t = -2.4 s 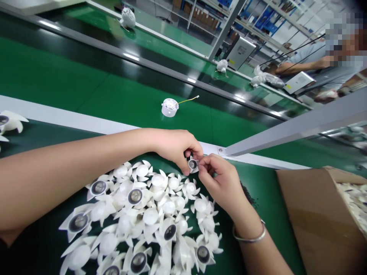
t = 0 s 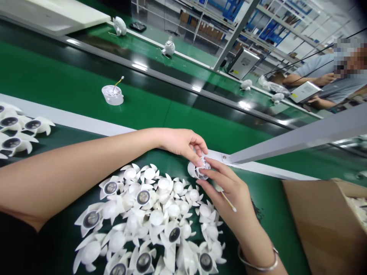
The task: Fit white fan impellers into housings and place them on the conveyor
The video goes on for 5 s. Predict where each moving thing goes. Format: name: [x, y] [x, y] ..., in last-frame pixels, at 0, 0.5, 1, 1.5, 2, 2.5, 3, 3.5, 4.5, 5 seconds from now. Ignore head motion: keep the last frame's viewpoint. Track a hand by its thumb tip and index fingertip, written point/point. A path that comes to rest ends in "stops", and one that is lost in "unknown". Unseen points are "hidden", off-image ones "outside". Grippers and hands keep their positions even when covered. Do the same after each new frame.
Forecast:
white fan impeller: [179, 187] [179, 187] [177, 187] [180, 175] [194, 170] [199, 174] [201, 176] [200, 175] [186, 176] [187, 175]
round white housing with wire: [199, 169] [204, 177] [150, 98] stops
left hand: [200, 167]/[207, 157] [189, 181]/[188, 169] [180, 187]/[191, 186] [181, 180]/[192, 184] [195, 177]/[199, 178] [193, 177]/[210, 167] [193, 178]/[206, 170] [193, 178]/[207, 168] [197, 181]/[209, 167] [196, 181]/[209, 166]
right hand: [202, 180]/[199, 171] [205, 182]/[202, 173] [242, 190]/[238, 194] [241, 194]/[240, 203] [231, 184]/[230, 188] [210, 178]/[208, 181] [204, 176]/[201, 177] [214, 187]/[205, 179] [218, 190]/[209, 189] [213, 187]/[208, 188]

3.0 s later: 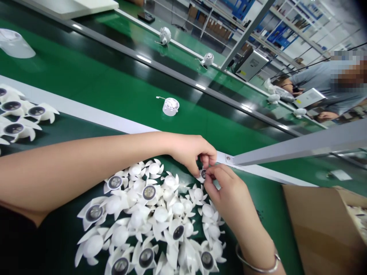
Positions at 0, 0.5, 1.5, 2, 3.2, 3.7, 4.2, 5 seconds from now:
right hand: [209, 176]/[206, 177] [219, 187]/[210, 179] [220, 190]/[212, 189] [216, 187]/[211, 187] stops

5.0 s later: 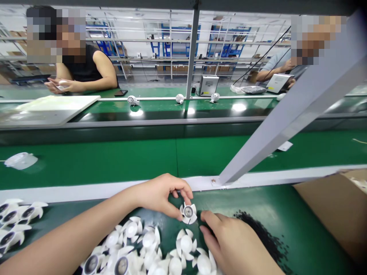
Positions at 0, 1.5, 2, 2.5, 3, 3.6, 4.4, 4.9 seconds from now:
white fan impeller: hidden hidden hidden [186, 243] [186, 243] [186, 243] [188, 244] [188, 199]
round white housing with wire: [286, 146] [286, 146] [286, 146] [230, 147] [216, 167] [186, 208] [187, 153] [187, 153]
left hand: [182, 225]/[193, 202] [181, 226]/[193, 202] [181, 227]/[192, 202] [179, 231]/[192, 202] [180, 227]/[193, 199] [192, 208]/[194, 192] [186, 265]/[195, 247] [181, 202]/[186, 208]
right hand: [209, 226]/[206, 228] [210, 225]/[206, 228] [239, 200]/[240, 207] [236, 155]/[225, 145] unknown

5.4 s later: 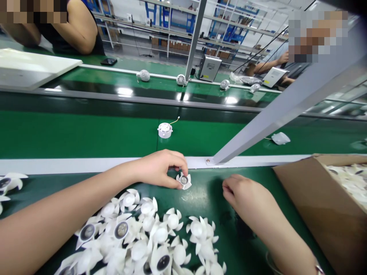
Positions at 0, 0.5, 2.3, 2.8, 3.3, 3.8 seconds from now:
round white housing with wire: [280, 138] [280, 138] [314, 171] [178, 186] [179, 188] [181, 189]
left hand: [182, 189]/[187, 179] [180, 195]/[183, 179] [185, 171]/[183, 167] [185, 184]/[185, 168] [187, 182]/[183, 172] [187, 180]/[182, 175]
right hand: [228, 187]/[230, 195] [197, 187]/[194, 193] [301, 169]/[301, 158] [190, 196]/[181, 188] [186, 195]/[180, 187] [186, 195]/[181, 189]

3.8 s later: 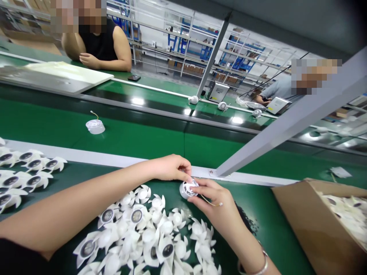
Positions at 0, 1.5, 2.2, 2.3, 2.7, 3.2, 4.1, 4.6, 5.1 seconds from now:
white fan impeller: [158, 203] [158, 203] [158, 203] [158, 199] [156, 198] [162, 198] [178, 188] [179, 186] [181, 182]
round white housing with wire: [189, 189] [197, 189] [195, 136] stops
left hand: [194, 183]/[189, 179] [167, 209]/[179, 194] [165, 199]/[174, 203] [168, 198]/[175, 198] [169, 197]/[175, 194] [156, 200]/[170, 202] [178, 190]/[181, 193] [176, 199]/[187, 183] [182, 194]/[186, 183]
right hand: [191, 197]/[188, 190] [203, 200]/[197, 188] [229, 202]/[225, 207] [229, 202]/[225, 209] [229, 203]/[227, 209] [229, 203]/[227, 209] [228, 200]/[228, 206] [234, 197]/[229, 198] [228, 202]/[226, 210]

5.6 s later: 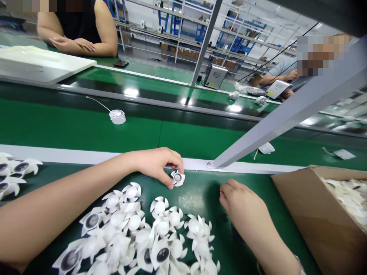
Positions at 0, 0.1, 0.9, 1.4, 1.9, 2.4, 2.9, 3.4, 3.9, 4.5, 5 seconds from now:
white fan impeller: [159, 207] [159, 207] [159, 207] [159, 207] [159, 207] [159, 207] [159, 207] [159, 207] [159, 207] [159, 207] [172, 188]
round white housing with wire: [267, 148] [267, 148] [267, 148] [267, 148] [267, 148] [224, 144] [232, 179] [179, 177] [179, 177] [195, 139] [195, 139]
left hand: [172, 190]/[182, 178] [173, 191]/[183, 179] [171, 191]/[181, 182] [171, 191]/[181, 181] [171, 191]/[183, 181] [172, 193]/[186, 179] [182, 173]/[188, 165] [177, 179]/[186, 165] [176, 177]/[181, 164] [154, 219]/[175, 205] [170, 196]/[178, 193]
right hand: [228, 193]/[228, 201] [227, 191]/[226, 197] [183, 182]/[180, 185] [182, 181]/[179, 183] [205, 187]/[200, 190] [227, 149]/[221, 138] [218, 187]/[218, 179] [185, 188]/[178, 182] [184, 186]/[177, 182] [224, 180]/[222, 175] [233, 200]/[231, 208]

